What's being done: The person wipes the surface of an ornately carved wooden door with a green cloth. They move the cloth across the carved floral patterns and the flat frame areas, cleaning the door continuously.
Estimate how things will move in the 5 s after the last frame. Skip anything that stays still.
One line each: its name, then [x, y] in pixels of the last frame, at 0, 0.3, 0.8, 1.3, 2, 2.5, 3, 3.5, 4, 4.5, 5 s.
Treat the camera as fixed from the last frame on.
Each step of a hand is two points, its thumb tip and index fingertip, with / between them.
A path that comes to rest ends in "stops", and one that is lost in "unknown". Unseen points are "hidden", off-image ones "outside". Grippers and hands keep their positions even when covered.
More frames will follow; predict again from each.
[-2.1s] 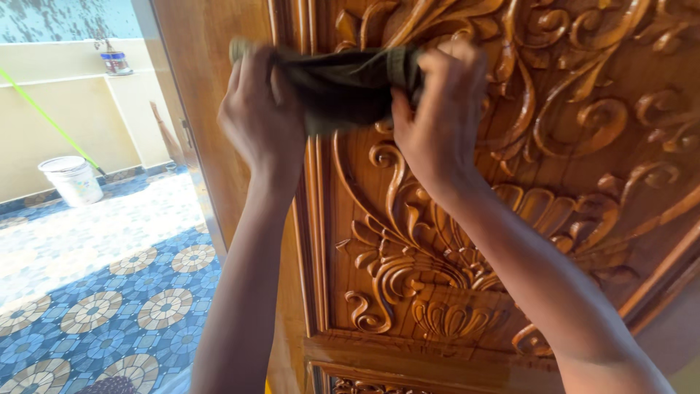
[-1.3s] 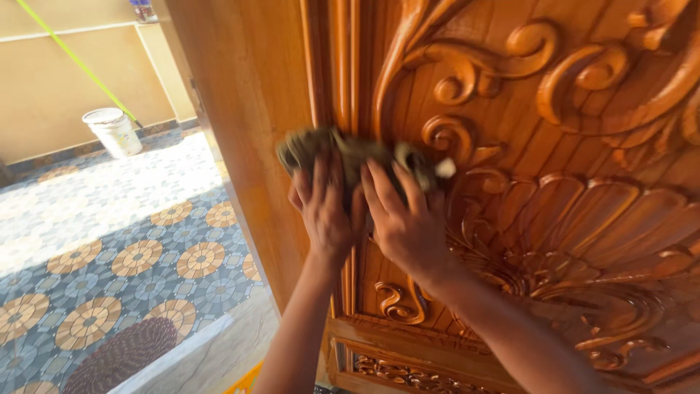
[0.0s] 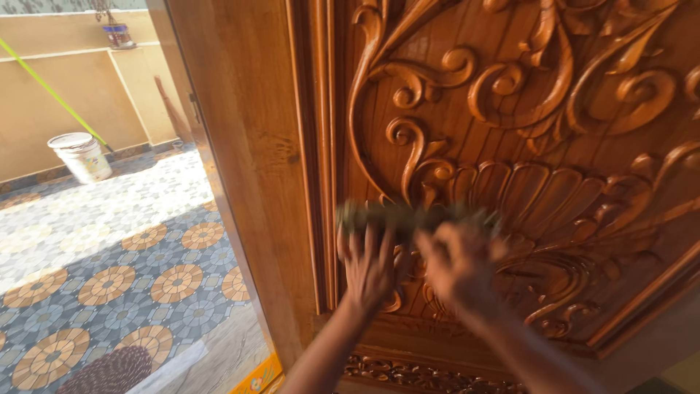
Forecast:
dark green cloth: [410, 221] [442, 56] [433, 137] [425, 257] [497, 197] [610, 23] [523, 171] [470, 286] [502, 254] [444, 179] [445, 161]
left hand: [403, 250]/[389, 220] [442, 115]/[430, 51] [432, 167]/[426, 131] [419, 274]/[420, 251] [490, 225]/[491, 186] [548, 51]/outside [503, 199]/[523, 166] [454, 311]/[464, 285] [487, 283]/[498, 254] [410, 206]/[426, 185] [449, 196]/[432, 158]
right hand: [424, 245]/[423, 240] [463, 87]/[457, 53] [457, 174]/[448, 147] [444, 282]/[435, 264] [496, 230]/[505, 197] [612, 52]/outside [526, 203]/[530, 189] [480, 312]/[477, 297] [495, 279]/[516, 256] [445, 187]/[481, 163] [467, 181]/[476, 165]

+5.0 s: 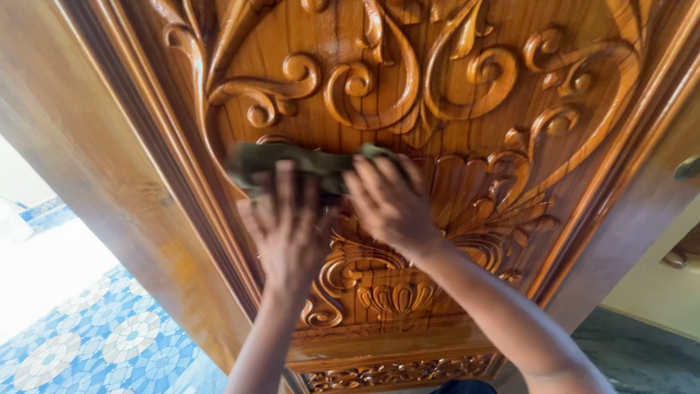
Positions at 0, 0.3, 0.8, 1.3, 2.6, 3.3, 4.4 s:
dark green cloth: [319, 173] [429, 170] [590, 88] [525, 207] [446, 273] [520, 279] [415, 274]
left hand: [334, 207]/[306, 173] [423, 208]/[419, 176] [549, 147]/[568, 98] [496, 245]/[513, 218] [426, 308]/[428, 279] [505, 315]/[515, 287] [402, 310]/[398, 284]
right hand: [348, 187]/[348, 170] [463, 174]/[459, 165] [582, 118]/[607, 89] [515, 226]/[536, 215] [458, 286]/[465, 269] [513, 295]/[530, 283] [416, 293]/[432, 275]

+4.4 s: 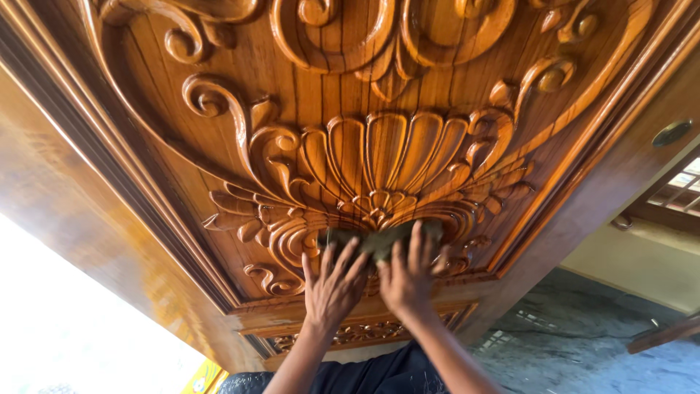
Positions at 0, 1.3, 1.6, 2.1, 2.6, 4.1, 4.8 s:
dark green cloth: [381, 241] [331, 354] [328, 347] [354, 341] [348, 350] [350, 358] [340, 350]
left hand: [365, 277]/[362, 251] [332, 296]/[340, 288] [316, 298]/[322, 274] [291, 313]/[307, 301] [305, 313]/[309, 289] [297, 322]/[283, 315] [311, 299]/[302, 282]
right hand: [380, 261]/[397, 242] [368, 344]/[358, 314] [348, 366]/[344, 322] [394, 326]/[382, 303] [394, 316]/[380, 300] [412, 347]/[420, 340] [382, 354]/[374, 330]

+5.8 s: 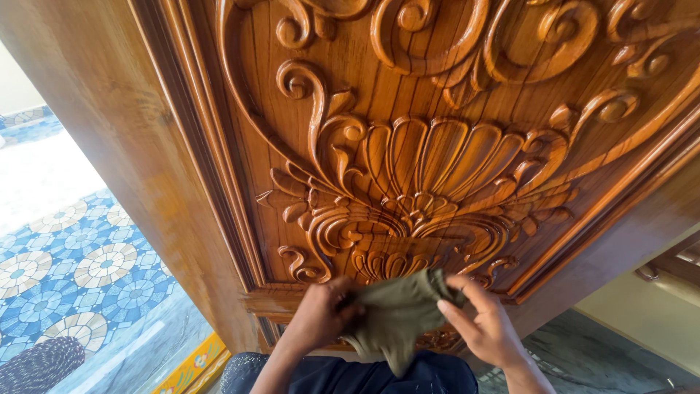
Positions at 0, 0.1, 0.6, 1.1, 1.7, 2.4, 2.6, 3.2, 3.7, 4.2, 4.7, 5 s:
dark green cloth: [396, 314] [404, 286] [451, 134] [444, 155] [404, 258] [401, 239] [415, 187] [252, 218] [391, 218] [603, 213] [471, 235] [348, 225]
left hand: [361, 308]/[361, 288] [356, 281]/[359, 265] [436, 153]/[428, 118] [437, 199]/[432, 153] [391, 284]/[397, 259] [388, 265]/[394, 240] [381, 202]/[403, 170] [252, 244]/[243, 218] [402, 261]/[384, 217] [572, 251]/[611, 221] [443, 259]/[468, 238] [317, 251]/[341, 227]
right hand: [439, 305]/[439, 286] [445, 291]/[457, 264] [502, 148]/[502, 149] [432, 190]/[450, 152] [402, 271]/[407, 254] [402, 261]/[407, 237] [422, 196]/[439, 165] [280, 245]/[248, 221] [425, 237]/[397, 223] [608, 249]/[605, 222] [455, 270]/[475, 233] [345, 266]/[354, 227]

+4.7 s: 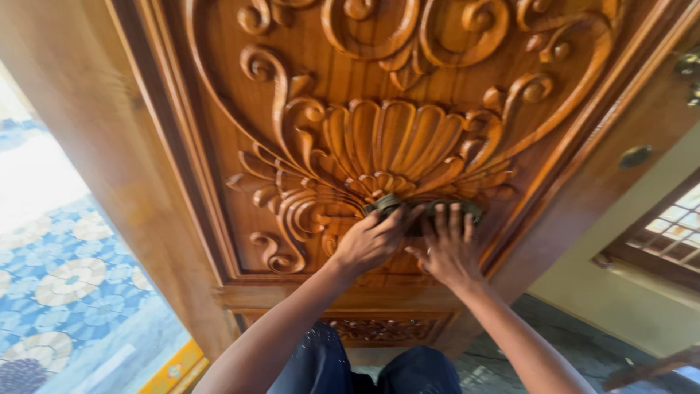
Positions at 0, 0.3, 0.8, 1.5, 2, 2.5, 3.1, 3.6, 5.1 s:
dark green cloth: [421, 214] [310, 211] [240, 262] [299, 240] [340, 208] [358, 278] [464, 175] [426, 263] [573, 175]
left hand: [396, 236]/[415, 215] [279, 233]/[301, 209] [218, 295]/[234, 263] [309, 272]/[304, 240] [315, 234]/[334, 210] [331, 306]/[350, 283] [433, 219]/[448, 185] [402, 291]/[415, 267] [532, 221]/[557, 195]
right hand: [410, 249]/[427, 215] [309, 251]/[316, 214] [242, 288]/[239, 258] [324, 245]/[307, 239] [361, 232]/[348, 217] [383, 300]/[367, 288] [483, 204]/[477, 183] [430, 293]/[432, 271] [567, 197]/[588, 171]

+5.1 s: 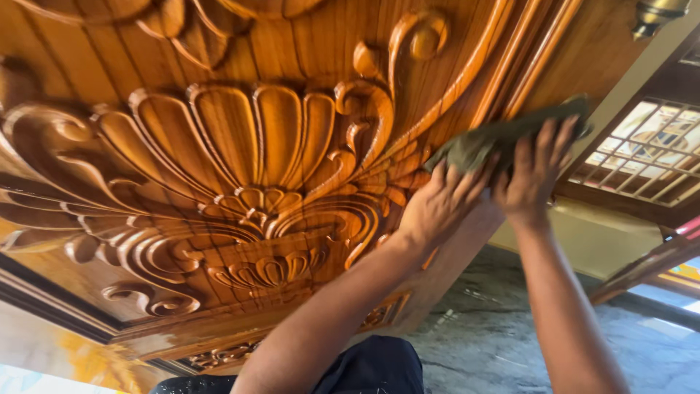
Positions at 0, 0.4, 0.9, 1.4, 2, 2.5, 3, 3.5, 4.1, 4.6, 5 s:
dark green cloth: [505, 138] [440, 248] [356, 295] [243, 320] [114, 362] [281, 308] [394, 290] [276, 318] [55, 386] outside outside
left hand: [465, 203]/[488, 167] [427, 295]/[431, 268] [341, 331]/[352, 306] [229, 359]/[236, 329] [129, 392]/[118, 365] [271, 350]/[271, 323] [380, 337]/[381, 311] [262, 371]/[261, 345] outside/[50, 388] outside outside
right hand: [502, 166]/[523, 129] [440, 262]/[455, 239] [353, 320]/[372, 293] [233, 367]/[255, 320] [144, 386]/[132, 361] [308, 324]/[300, 306] [419, 312]/[408, 289] [301, 342]/[294, 318] [97, 388]/[59, 376] outside outside

